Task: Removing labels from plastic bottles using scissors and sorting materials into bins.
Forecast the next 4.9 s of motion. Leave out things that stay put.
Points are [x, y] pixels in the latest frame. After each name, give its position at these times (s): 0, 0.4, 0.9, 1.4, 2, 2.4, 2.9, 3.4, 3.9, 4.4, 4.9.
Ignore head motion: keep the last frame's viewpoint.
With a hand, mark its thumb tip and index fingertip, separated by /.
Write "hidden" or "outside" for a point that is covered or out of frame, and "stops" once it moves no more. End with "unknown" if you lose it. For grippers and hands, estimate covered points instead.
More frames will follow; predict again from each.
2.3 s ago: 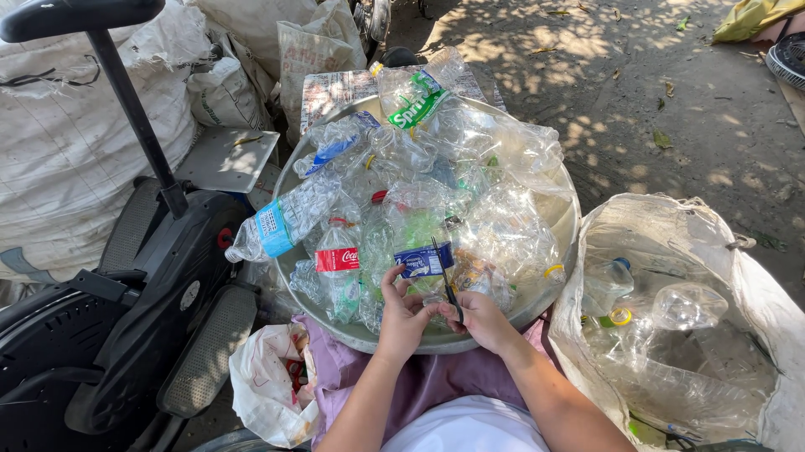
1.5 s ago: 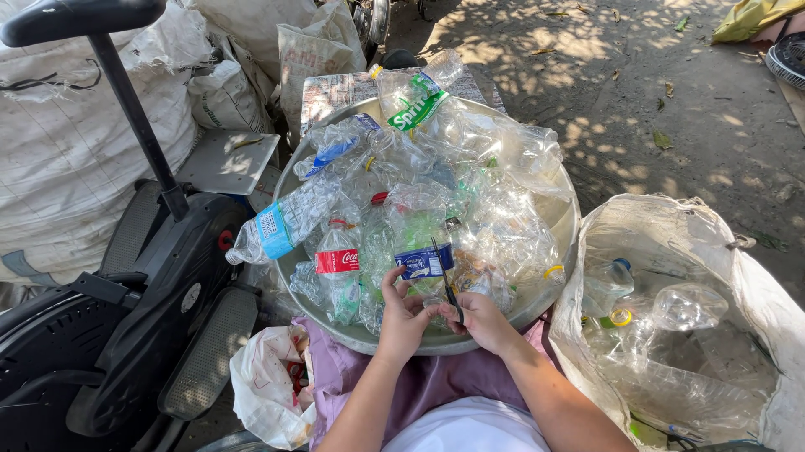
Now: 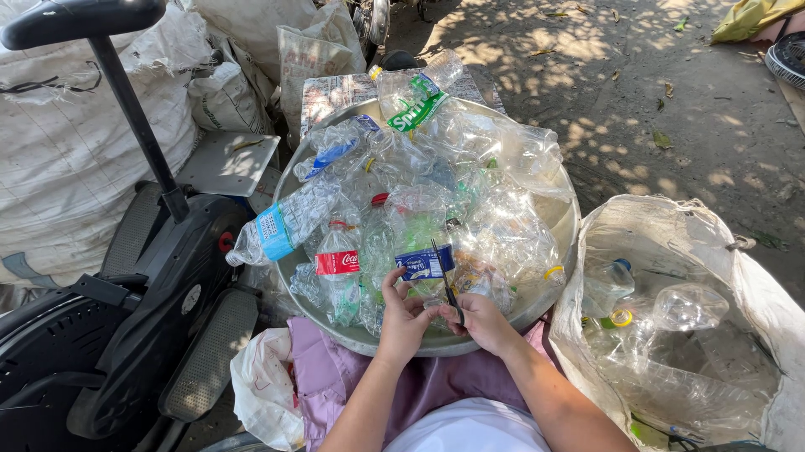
black-handled scissors: [449, 293] [449, 292] [446, 303] [447, 304] [476, 273] [469, 269] [459, 259] [459, 260] [463, 259] stops
left hand: [444, 303]/[408, 269] [446, 302]/[408, 268] [443, 303]/[406, 268] [442, 302]/[404, 268] [445, 301]/[407, 266] [450, 310]/[412, 269] [438, 282]/[405, 254] [420, 272]/[388, 252] [408, 267]/[394, 255] [399, 270]/[394, 258] [400, 270]/[397, 259]
right hand: [437, 302]/[457, 327] [436, 304]/[455, 329] [433, 312]/[458, 334] [431, 314]/[456, 333] [453, 283]/[460, 284] [449, 272]/[464, 261] [438, 262]/[454, 250] [441, 263]/[457, 251] [443, 264]/[459, 253] [444, 261]/[459, 254] [437, 268]/[456, 255]

